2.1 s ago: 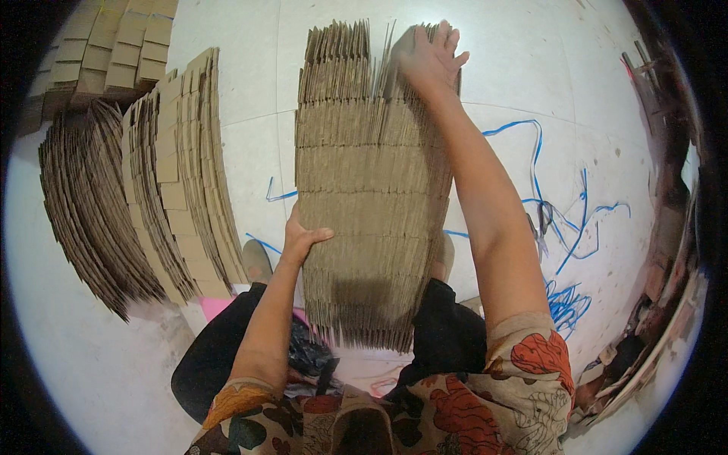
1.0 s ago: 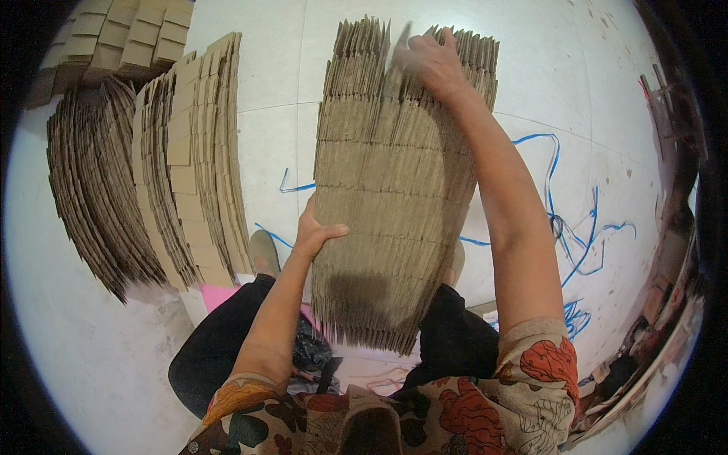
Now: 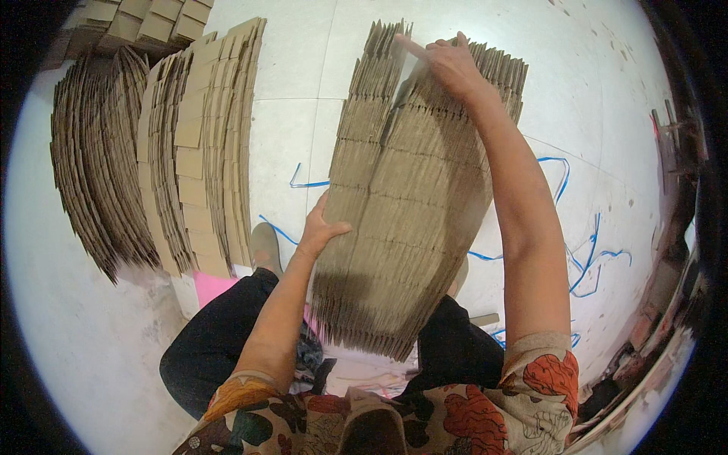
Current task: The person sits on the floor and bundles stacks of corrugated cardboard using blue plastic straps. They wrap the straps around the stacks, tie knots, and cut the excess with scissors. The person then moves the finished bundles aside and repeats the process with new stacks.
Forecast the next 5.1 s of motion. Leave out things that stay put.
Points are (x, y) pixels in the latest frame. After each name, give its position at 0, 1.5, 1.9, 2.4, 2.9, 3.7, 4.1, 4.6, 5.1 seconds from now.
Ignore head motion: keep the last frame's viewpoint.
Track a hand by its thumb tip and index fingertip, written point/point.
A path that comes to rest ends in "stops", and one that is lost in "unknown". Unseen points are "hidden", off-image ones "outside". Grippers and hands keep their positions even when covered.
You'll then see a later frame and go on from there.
large stack of corrugated cardboard: (409, 196) (414, 203) (401, 191) (411, 195) (408, 192) (414, 189) (420, 202) (426, 204) (426, 204)
small batch of cardboard sheets: (355, 142) (322, 138) (214, 147) (229, 149) (241, 143) stops
blue plastic strap: (552, 158) (552, 158) (552, 158) (552, 158) (326, 181) (345, 131) (452, 168) (438, 178) (438, 154)
left hand: (349, 226)/(337, 191) (332, 221)/(292, 188) (230, 184)/(214, 159) (258, 178)/(243, 170) (308, 177)/(309, 185) (333, 112)/(339, 115) (428, 187)/(443, 176) (475, 186)/(480, 179) (466, 169)/(473, 165)
right hand: (436, 56)/(405, 41) (362, 154)/(338, 129) (354, 234)/(344, 202) (357, 232)/(350, 203) (351, 234)/(346, 205) (353, 234)/(345, 207) (347, 231)/(338, 209) (458, 213)/(480, 188) (461, 206)/(475, 184)

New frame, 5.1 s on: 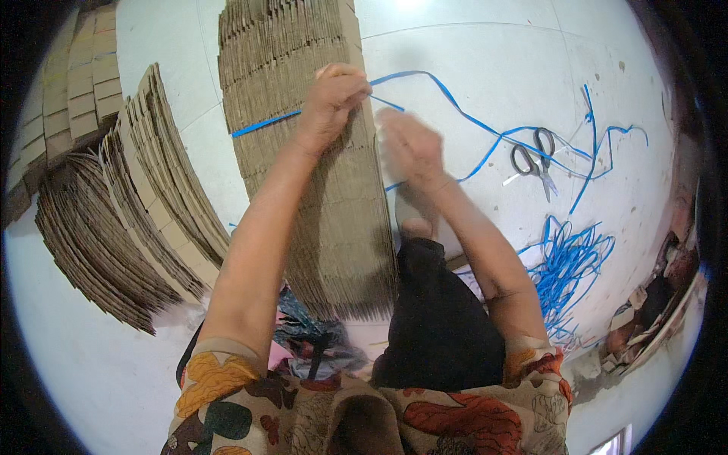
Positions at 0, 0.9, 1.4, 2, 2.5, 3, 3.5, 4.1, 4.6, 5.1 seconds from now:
blue plastic strap: (370, 89) (373, 91) (314, 92) (337, 103) (324, 99) (340, 96) (327, 99) (324, 100) (360, 93) (345, 95)
left hand: (362, 96)/(366, 88) (362, 94)/(368, 87) (350, 95)/(350, 83) (339, 91)/(340, 99) (308, 99)/(301, 97) (328, 66)/(318, 92) (305, 69)/(302, 96) (299, 70)/(295, 93) (433, 71)/(407, 58) (336, 85)/(345, 74)
right hand: (384, 136)/(384, 107) (394, 73)/(394, 70) (424, 69)/(412, 70) (360, 102)/(346, 105) (382, 94)/(391, 100) (375, 46)/(388, 64) (382, 97)/(380, 86) (361, 65)/(370, 82) (360, 80)/(360, 74) (365, 84)/(361, 81)

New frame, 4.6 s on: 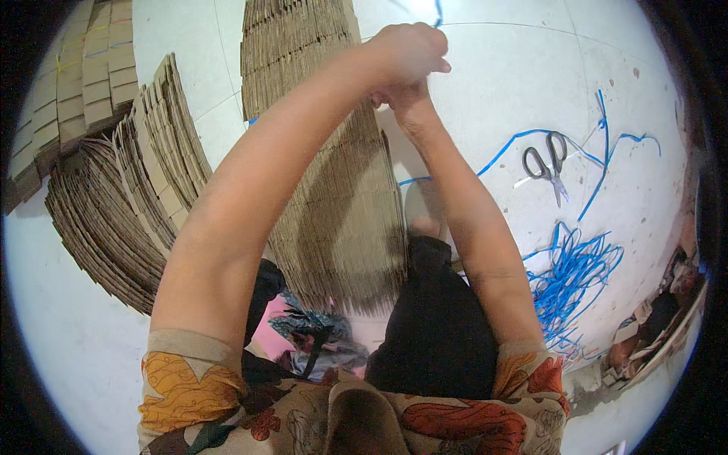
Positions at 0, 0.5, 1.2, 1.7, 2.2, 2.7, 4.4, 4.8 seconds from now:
large stack of corrugated cardboard: (330, 148) (330, 148) (330, 148) (330, 148) (309, 152) (300, 147) (304, 133) (319, 124)
blue plastic strap: (375, 89) (361, 90) (368, 80) (281, 48) stops
blue plastic strap: (419, 180) (419, 180) (419, 180) (419, 180) (419, 180) (419, 180) (360, 159) (412, 138)
left hand: (447, 69)/(422, 56) (351, 79)/(361, 68) (363, 78)/(357, 83) (281, 106)/(267, 79) (288, 202)/(281, 183) (275, 206)/(282, 213) (326, 174)/(329, 160) (368, 126)/(380, 123)
right hand: (375, 75)/(376, 69) (380, 79)/(376, 76) (382, 64)/(382, 73) (441, 85)/(429, 89) (368, 152)/(399, 106) (312, 240)/(289, 219) (334, 225)/(336, 222) (440, 133)/(435, 122)

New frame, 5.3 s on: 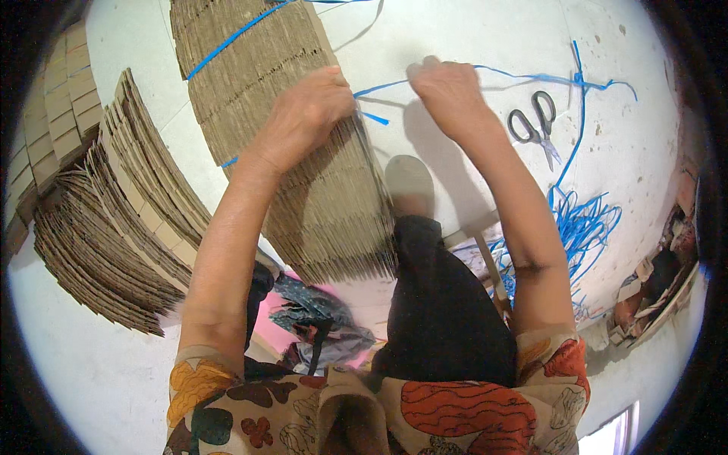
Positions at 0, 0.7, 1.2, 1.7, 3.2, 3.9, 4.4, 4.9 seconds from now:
blue plastic strap: (370, 91) (340, 97) (328, 133) (317, 122) (311, 129) (329, 121) (340, 114) (337, 105)
left hand: (334, 111)/(342, 107) (333, 107)/(331, 100) (339, 109)/(338, 120) (297, 133)/(288, 137) (282, 103)/(283, 131) (411, 76)/(386, 79) (320, 118)/(326, 98) (328, 111)/(336, 98)
right hand: (424, 79)/(425, 80) (356, 130)/(338, 119) (351, 128)/(339, 126) (376, 103)/(378, 112) (345, 77)/(358, 101) (349, 107)/(345, 107) (357, 110)/(349, 110) (342, 105)/(342, 91)

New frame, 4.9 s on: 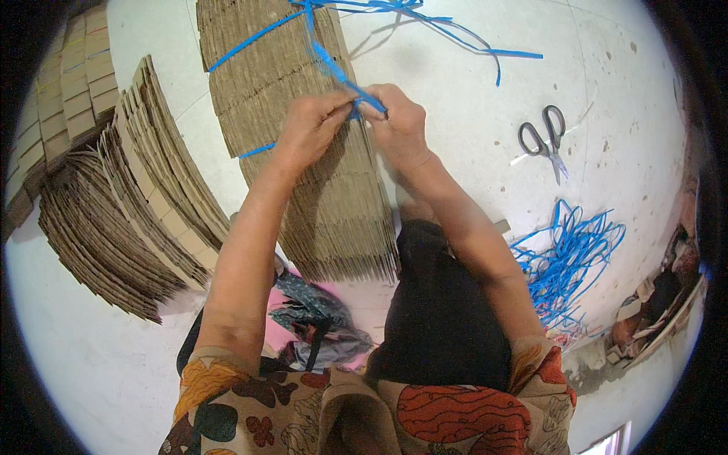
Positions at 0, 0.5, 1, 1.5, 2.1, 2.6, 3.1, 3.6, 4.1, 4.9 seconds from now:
blue plastic strap: (356, 105) (357, 112) (402, 110) (377, 109) (327, 128) (324, 130) (302, 137) (351, 121) (353, 119) (316, 128)
black-handled scissors: (548, 144) (548, 144) (548, 144) (546, 140) (539, 132) (422, 150) (435, 126) (435, 175) (403, 154) (408, 134)
left hand: (347, 110)/(355, 99) (347, 114)/(342, 113) (360, 134)/(375, 101) (394, 106)/(385, 102) (417, 120)/(428, 94) (432, 115)/(447, 113) (413, 96)/(400, 74) (406, 80)/(395, 87) (442, 61)/(424, 78) (357, 9)/(354, 3)
right hand: (361, 105)/(362, 92) (386, 86)/(383, 110) (496, 80)/(489, 95) (558, 143)/(563, 134) (543, 127)/(545, 108) (423, 234)/(408, 219) (427, 171)/(427, 121) (427, 189)/(426, 167) (386, 171)/(395, 144) (389, 140)/(404, 127)

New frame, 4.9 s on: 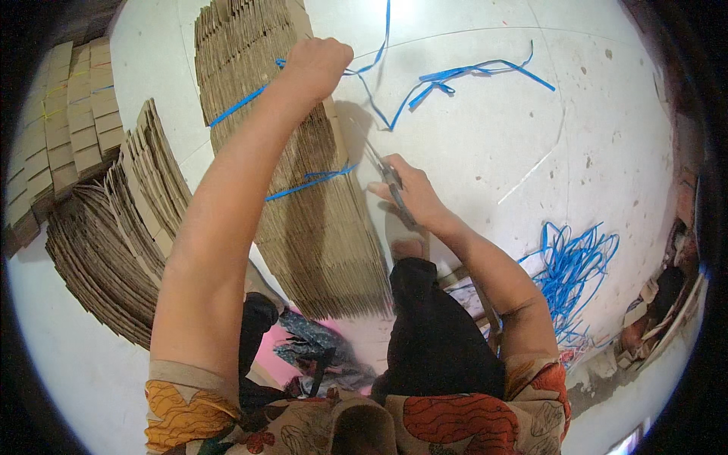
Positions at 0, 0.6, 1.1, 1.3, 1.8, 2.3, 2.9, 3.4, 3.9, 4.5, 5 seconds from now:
blue plastic strap: (245, 101) (304, 67) (336, 70) (249, 98) stops
black-handled scissors: (390, 180) (353, 102) (361, 99) (378, 118) (399, 113) stops
long blue strap offcut: (392, 123) (419, 62) (441, 61) (466, 114) (331, 77) (286, 354) hidden hidden hidden (124, 265) (167, 337)
short blue strap offcut: hidden hidden hidden (482, 49) (460, 21) stops
thin white plastic strip: (526, 179) (526, 179) (526, 179) (526, 179) (526, 179) (539, 167) (601, 347) hidden (650, 173) (658, 114) (636, 116)
left hand: (336, 65)/(332, 59) (376, 28)/(361, 32) (412, 47)/(403, 47) (462, 94)/(457, 60) (268, 125)/(281, 107) unknown
right hand: (371, 188)/(385, 173) (330, 111)/(352, 96) (343, 108)/(365, 98) (374, 121)/(387, 104) (518, 198)/(512, 175) (519, 181)/(520, 179) (551, 202)/(540, 183) (582, 370)/(540, 357) (603, 103)/(594, 106) (637, 106)/(634, 105) (618, 100)/(614, 96)

